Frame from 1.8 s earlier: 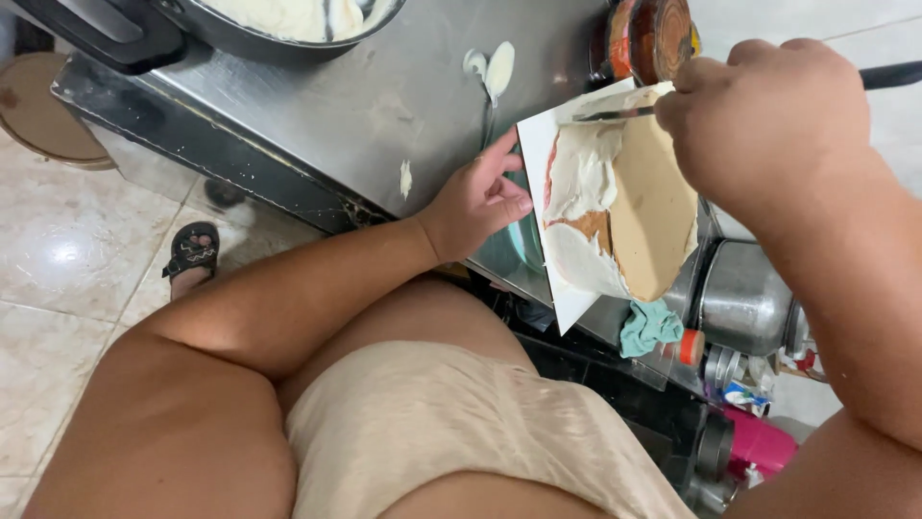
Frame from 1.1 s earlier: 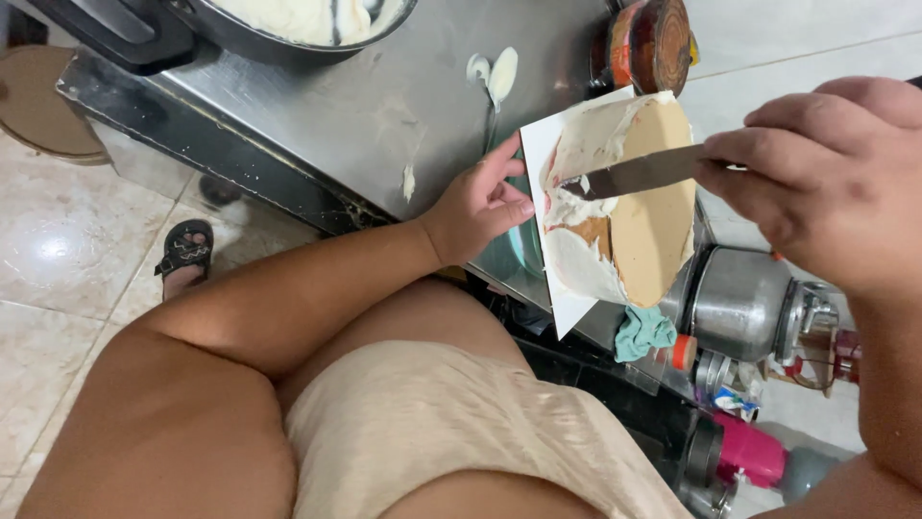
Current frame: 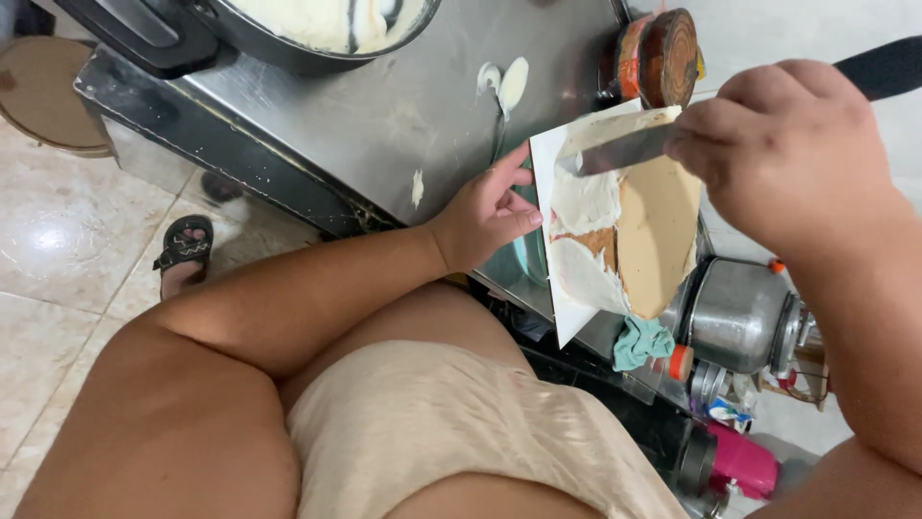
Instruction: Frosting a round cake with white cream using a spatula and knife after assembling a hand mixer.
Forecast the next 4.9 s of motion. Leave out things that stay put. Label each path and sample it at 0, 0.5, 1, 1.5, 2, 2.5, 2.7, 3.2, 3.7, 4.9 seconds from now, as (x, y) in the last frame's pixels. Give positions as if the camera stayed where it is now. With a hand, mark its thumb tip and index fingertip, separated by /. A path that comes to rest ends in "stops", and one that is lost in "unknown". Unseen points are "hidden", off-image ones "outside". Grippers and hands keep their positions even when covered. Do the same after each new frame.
icing spatula with black handle: (691, 133) (693, 109) (692, 186) (704, 161) (711, 233) (730, 181) (732, 241) (739, 235) (703, 264) (673, 303)
round cake on white square board: (625, 216) (622, 217) (623, 213) (628, 212) (630, 213) (633, 212) (632, 209) (636, 213) (650, 221) (653, 229)
left hand: (538, 214)/(528, 145) (538, 215)/(526, 144) (534, 209)/(522, 141) (534, 208)/(527, 140) (534, 209)/(527, 140) (534, 206)/(525, 141) (533, 205)/(522, 143) (535, 205)/(529, 138) (518, 199)/(512, 132) (508, 149)/(519, 127)
right hand: (689, 113)/(685, 138) (758, 109)/(701, 96) (729, 185)/(705, 206) (699, 147)/(690, 167) (681, 242)/(691, 231) (766, 171)/(725, 189) (741, 234)/(716, 246) (726, 236)/(739, 251) (706, 266)/(705, 280) (656, 328)/(672, 316)

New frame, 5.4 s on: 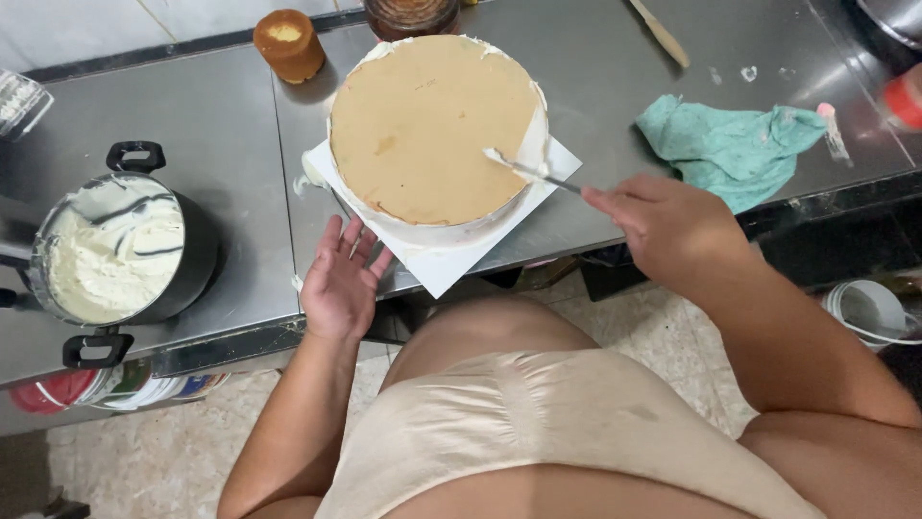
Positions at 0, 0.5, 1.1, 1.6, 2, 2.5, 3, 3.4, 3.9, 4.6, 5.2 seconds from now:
icing spatula with black handle: (569, 187) (559, 44) (465, 52) (395, 161) (412, 142) (411, 229) (207, 251) (263, 277) (248, 247) (328, 293) (622, 172)
round cake on white square board: (438, 144) (426, 146) (411, 154) (408, 161) (402, 165) stops
black two-handled pot of cream: (120, 251) (120, 251) (120, 251) (120, 251) (120, 251) (120, 251) (112, 265) (119, 258) (133, 254) (117, 253) (85, 270)
left hand: (327, 252)/(338, 217) (357, 257)/(365, 216) (369, 264)/(371, 218) (371, 266)/(373, 224) (363, 265)/(365, 224) (296, 310)/(298, 264) (161, 346)/(103, 339) (154, 344)/(116, 336) (149, 343)/(112, 334) (104, 351)/(76, 336) (317, 220)/(335, 215)
right hand: (611, 212)/(593, 196) (578, 67)/(557, 33) (493, 66)/(461, 41) (423, 157)/(391, 144) (443, 160)/(412, 142) (447, 253)/(416, 219) (264, 270)/(222, 257) (318, 290)/(271, 274) (306, 265)/(256, 255) (362, 324)/(341, 284) (681, 262)/(694, 185)

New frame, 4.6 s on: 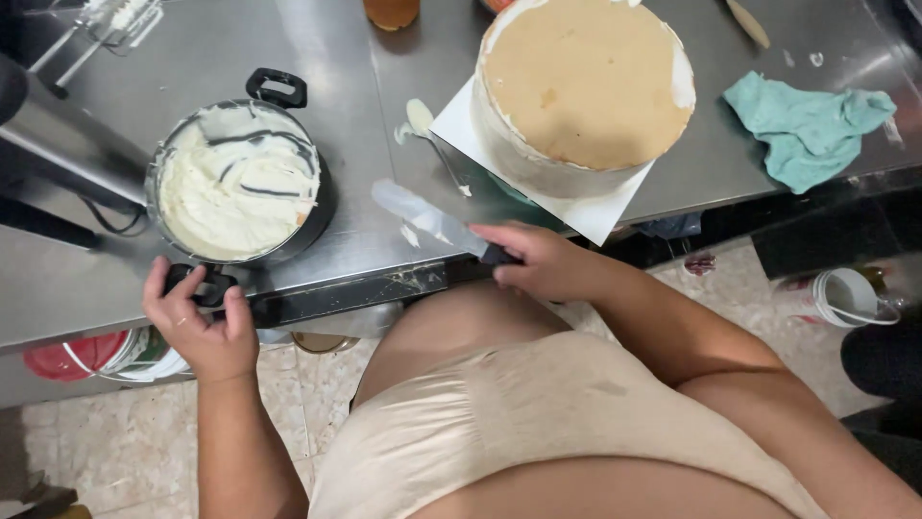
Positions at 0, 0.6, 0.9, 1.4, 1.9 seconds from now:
icing spatula with black handle: (458, 235) (821, 108) (887, 88) (621, 163) (563, 121)
left hand: (226, 288)/(197, 271) (437, 164)/(443, 162) (455, 153)/(464, 157) (513, 208)/(513, 222) (517, 211)/(528, 212)
right hand: (498, 267)/(468, 227) (882, 191)/(905, 117) outside (646, 133)/(665, 101) (558, 115)/(562, 72)

